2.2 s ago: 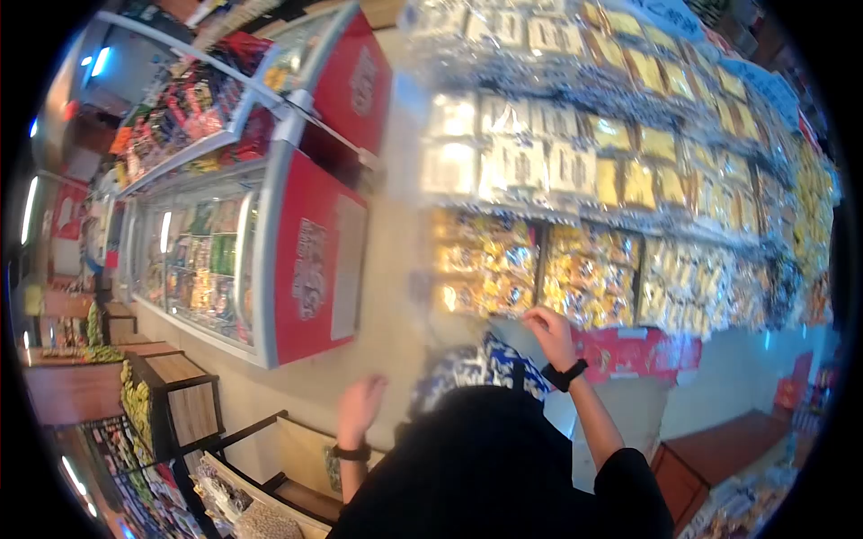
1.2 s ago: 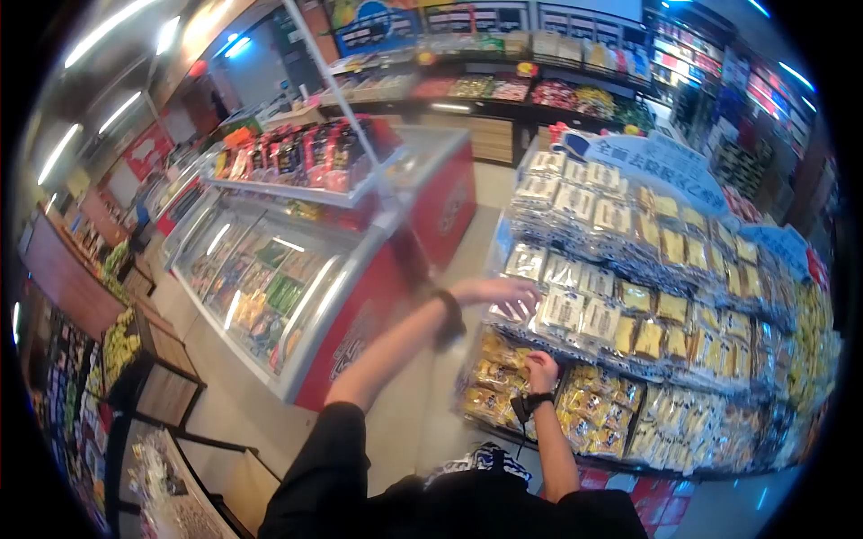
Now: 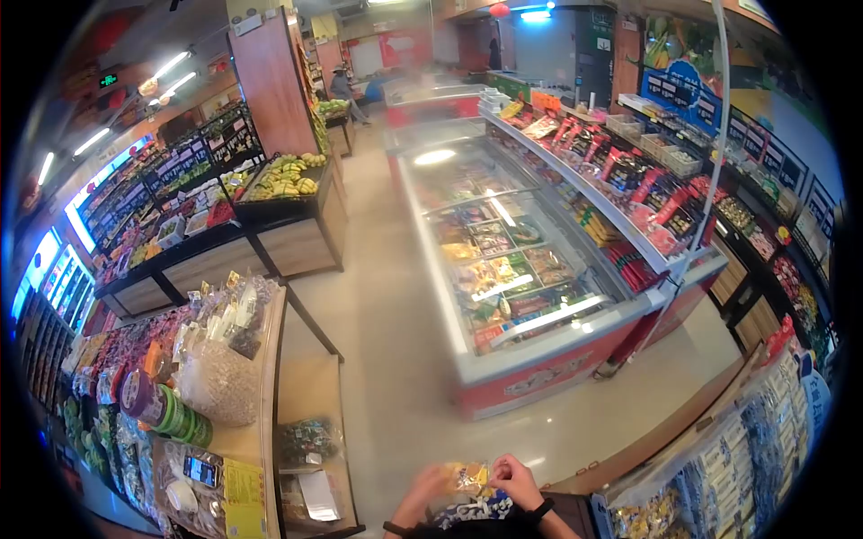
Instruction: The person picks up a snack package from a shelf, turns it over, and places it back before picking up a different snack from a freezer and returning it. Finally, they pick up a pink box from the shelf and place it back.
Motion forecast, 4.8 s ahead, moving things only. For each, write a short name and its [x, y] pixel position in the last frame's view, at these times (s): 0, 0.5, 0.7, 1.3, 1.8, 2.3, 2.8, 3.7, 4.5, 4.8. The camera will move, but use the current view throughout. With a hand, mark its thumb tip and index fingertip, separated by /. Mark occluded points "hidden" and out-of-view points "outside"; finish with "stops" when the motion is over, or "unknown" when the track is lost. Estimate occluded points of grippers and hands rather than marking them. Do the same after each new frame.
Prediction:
yellow snack packet: [468, 476] [445, 387] [440, 374] [422, 331] [419, 302] [448, 292] [461, 284] stops
left hand: [446, 475]/[450, 468] [422, 371]/[425, 368] [420, 356]/[420, 353] [403, 307]/[407, 309] [403, 276]/[409, 278] [439, 261]/[445, 263] [447, 261]/[453, 265] [383, 293]/[380, 295] [412, 355]/[410, 358] [415, 371]/[418, 371]
right hand: [493, 480]/[497, 469] [464, 376]/[466, 375] [459, 362]/[461, 362] [436, 321]/[438, 322] [432, 296]/[432, 298] [460, 297]/[459, 300] [459, 281]/[470, 287] [359, 344]/[357, 349] [343, 412]/[342, 412] [349, 438]/[349, 433]

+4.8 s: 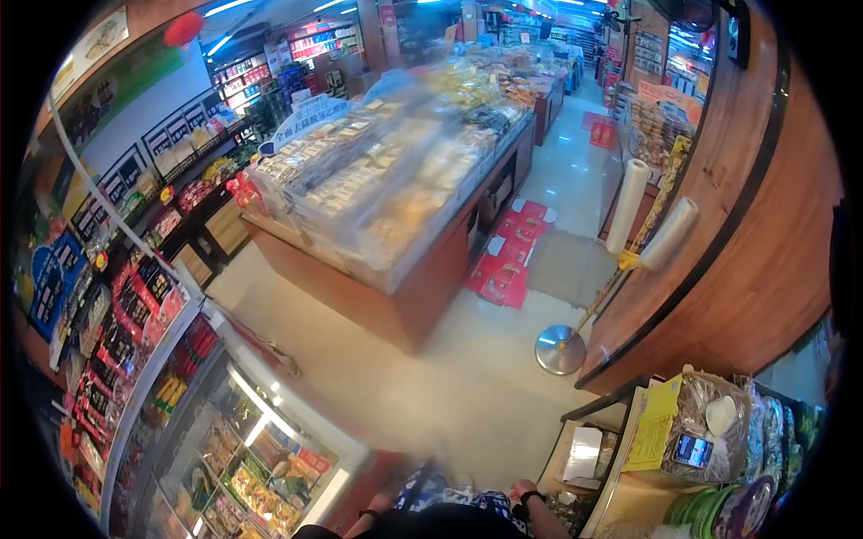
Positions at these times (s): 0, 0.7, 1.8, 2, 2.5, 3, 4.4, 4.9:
yellow snack packet: hidden hidden hidden hidden hidden [395, 208] [421, 268] [427, 329]
left hand: [398, 497]/[395, 497] [402, 399]/[402, 403] [427, 292]/[429, 298] [426, 271]/[428, 273] [402, 229]/[403, 232] [397, 221]/[398, 225] [428, 278]/[419, 285] [438, 339]/[431, 346]
right hand: [511, 486]/[509, 491] [505, 400]/[507, 404] [512, 323]/[514, 326] [499, 307]/[501, 309] [447, 243]/[445, 244] [424, 219]/[418, 219] [423, 283]/[424, 295] [428, 341]/[433, 343]

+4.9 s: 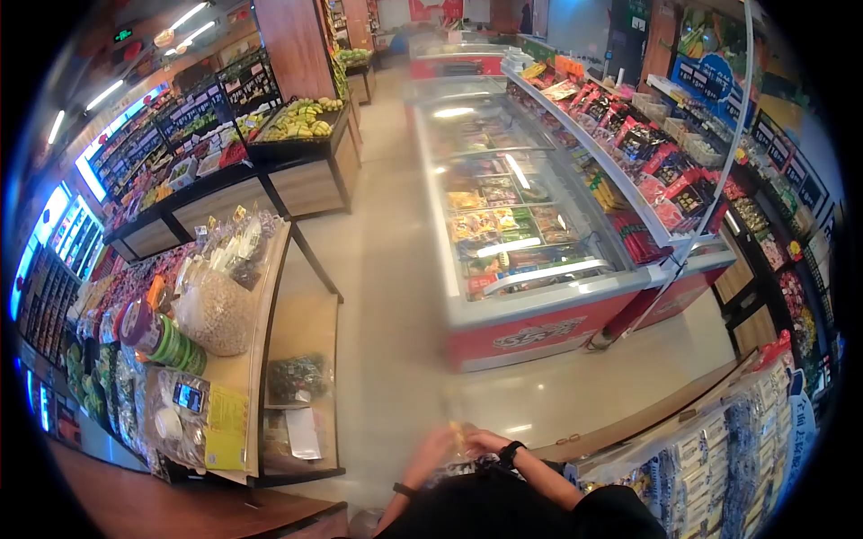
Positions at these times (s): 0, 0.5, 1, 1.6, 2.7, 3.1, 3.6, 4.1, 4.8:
yellow snack packet: [461, 437] [425, 351] [434, 310] [420, 255] [464, 244] stops
left hand: [449, 440]/[454, 431] [415, 355]/[413, 351] [425, 308]/[427, 298] [413, 242]/[421, 237] [444, 235]/[459, 232] [445, 236]/[460, 236] [440, 228]/[455, 228] [433, 228]/[445, 230] [414, 322]/[415, 327]
right hand: [465, 437]/[461, 440] [437, 350]/[432, 352] [443, 309]/[438, 312] [429, 261]/[427, 264] [462, 257]/[465, 261] [463, 259]/[468, 262] [429, 261]/[438, 266] [413, 283]/[417, 285] [378, 351]/[383, 350]

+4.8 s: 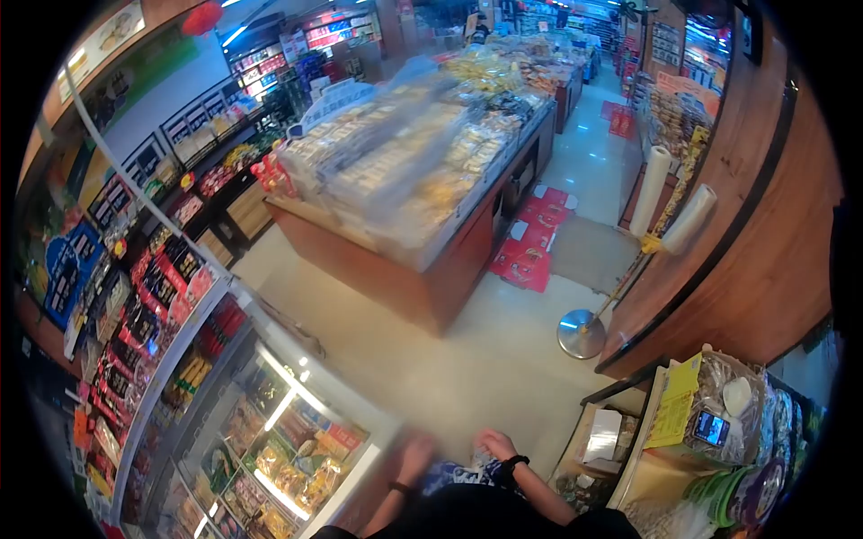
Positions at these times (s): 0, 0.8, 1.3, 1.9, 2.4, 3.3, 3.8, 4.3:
yellow snack packet: hidden hidden hidden hidden hidden [425, 215] [456, 236] [464, 271]
left hand: [429, 445]/[432, 441] [510, 334]/[508, 334] [494, 293]/[495, 295] [497, 252]/[493, 252] [459, 231]/[449, 228] [430, 222]/[426, 224] [456, 240]/[457, 244] [465, 281]/[465, 282]
right hand: [482, 439]/[477, 439] [553, 359]/[549, 359] [531, 314]/[528, 315] [542, 248]/[537, 251] [505, 237]/[502, 241] [437, 215]/[431, 217] [458, 230]/[455, 234] [461, 267]/[462, 272]

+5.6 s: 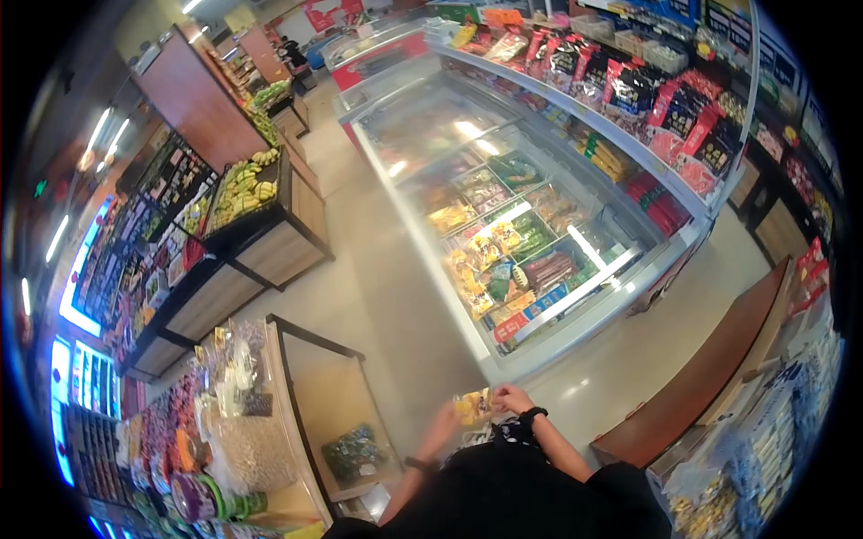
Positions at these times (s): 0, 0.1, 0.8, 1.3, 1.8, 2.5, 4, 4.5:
yellow snack packet: [473, 407] [470, 391] [493, 340] [496, 333] stops
left hand: [461, 412]/[463, 408] [455, 396]/[456, 392] [478, 326]/[478, 326] [469, 335]/[482, 329] [460, 341]/[478, 335] [493, 411]/[502, 410] [633, 530]/[643, 524] [669, 524]/[677, 517]
right hand: [492, 401]/[494, 397] [488, 389]/[488, 386] [501, 348]/[506, 344] [494, 342]/[505, 341] [481, 361]/[496, 359] [501, 442]/[501, 438] outside/[611, 538] [661, 533]/[661, 529]

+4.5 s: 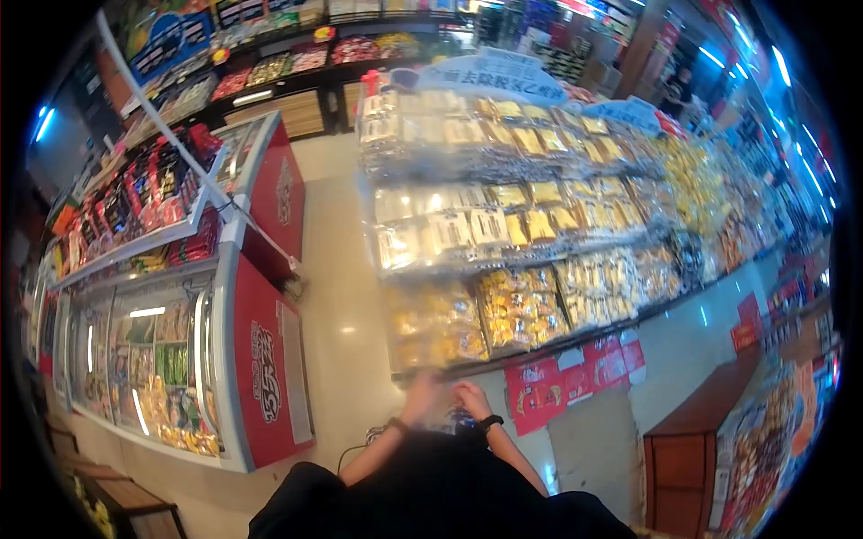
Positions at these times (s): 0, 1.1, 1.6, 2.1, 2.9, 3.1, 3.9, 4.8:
yellow snack packet: hidden [457, 345] [433, 386] [371, 435] [259, 469] [234, 459] [192, 413] [193, 409]
left hand: [439, 384]/[438, 372] [446, 334]/[448, 331] [417, 398]/[420, 403] [347, 468]/[351, 459] [216, 493]/[217, 484] [192, 476]/[195, 469] [161, 436]/[165, 430] [67, 437]/[72, 421]
right hand: [458, 388]/[453, 386] [470, 339]/[464, 336] [441, 387]/[442, 395] [368, 445]/[372, 448] [245, 465]/[246, 463] [220, 457]/[220, 452] [175, 433]/[175, 421] [79, 444]/[76, 424]

